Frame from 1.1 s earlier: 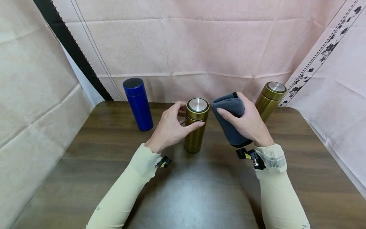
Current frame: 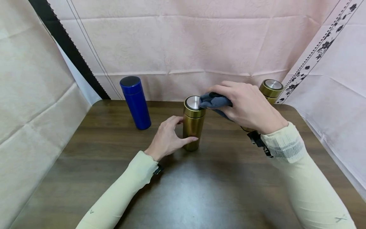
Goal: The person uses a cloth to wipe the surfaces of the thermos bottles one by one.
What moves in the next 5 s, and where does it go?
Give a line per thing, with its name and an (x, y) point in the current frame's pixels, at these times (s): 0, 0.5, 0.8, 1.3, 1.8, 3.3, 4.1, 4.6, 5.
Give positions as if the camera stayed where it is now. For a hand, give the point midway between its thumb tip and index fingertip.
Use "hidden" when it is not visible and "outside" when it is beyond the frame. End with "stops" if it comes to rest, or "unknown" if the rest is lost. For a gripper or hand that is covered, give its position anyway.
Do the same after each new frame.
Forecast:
dark gray cloth: (224, 105) (226, 93) (222, 92) (222, 91) (231, 92) (227, 91) (219, 93) stops
right hand: (209, 99) (203, 97) (199, 97) (199, 94) (207, 97) (202, 97) (194, 100) (190, 99) (194, 96)

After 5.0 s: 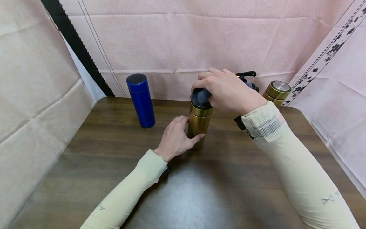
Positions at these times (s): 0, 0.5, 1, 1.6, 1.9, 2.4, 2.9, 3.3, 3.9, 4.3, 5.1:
dark gray cloth: (225, 92) (231, 91) (235, 94) (225, 91) (227, 91) (235, 93) (230, 96) (224, 93) (234, 93) (237, 97) (222, 93)
right hand: (201, 96) (207, 95) (211, 100) (202, 94) (204, 92) (213, 94) (206, 102) (199, 98) (210, 95) (215, 99) (198, 95)

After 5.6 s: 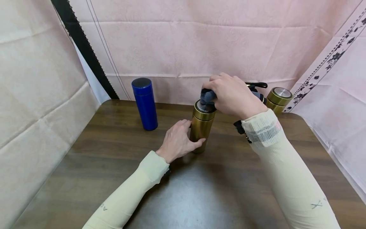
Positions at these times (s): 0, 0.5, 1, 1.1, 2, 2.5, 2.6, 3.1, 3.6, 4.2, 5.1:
dark gray cloth: (231, 97) (239, 104) (228, 104) (226, 102) (228, 98) (233, 102) (234, 103) (230, 103) (222, 103) (229, 121) (229, 128)
right hand: (211, 96) (215, 104) (203, 104) (200, 103) (206, 96) (213, 101) (213, 103) (204, 105) (207, 97) (222, 99) (222, 109)

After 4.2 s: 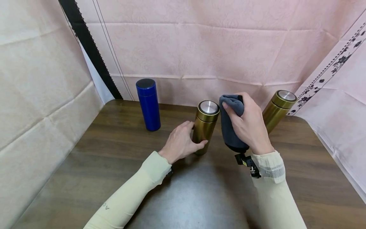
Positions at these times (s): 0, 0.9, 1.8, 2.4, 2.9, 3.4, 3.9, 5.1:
gold thermos bottle: (204, 128) (205, 127) (199, 121) (184, 103) (180, 100) (180, 101) (179, 100) (177, 101)
dark gray cloth: (232, 123) (232, 130) (230, 136) (226, 141) (223, 141) (225, 139) (219, 142) (222, 138)
left hand: (200, 135) (203, 132) (200, 124) (189, 109) (185, 106) (186, 107) (185, 106) (182, 108)
right hand: (226, 101) (225, 111) (221, 123) (219, 126) (217, 129) (217, 121) (209, 126) (212, 121)

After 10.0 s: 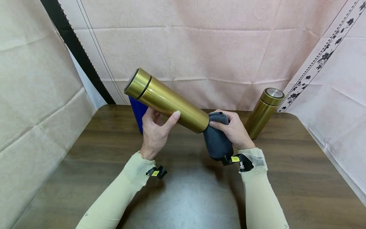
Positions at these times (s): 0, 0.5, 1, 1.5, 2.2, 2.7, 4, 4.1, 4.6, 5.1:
gold thermos bottle: (166, 101) (166, 101) (167, 101) (168, 102) (167, 101) (169, 102) (212, 119) (217, 119) (247, 124) (264, 125)
dark gray cloth: (218, 136) (212, 138) (215, 140) (220, 137) (213, 139) (220, 138) (286, 114) (290, 115) (301, 114) (310, 116)
left hand: (173, 108) (172, 107) (173, 107) (174, 109) (172, 108) (174, 108) (212, 122) (217, 122) (246, 127) (261, 127)
right hand: (206, 120) (201, 121) (203, 128) (208, 123) (201, 123) (209, 124) (299, 93) (305, 94) (324, 99) (334, 101)

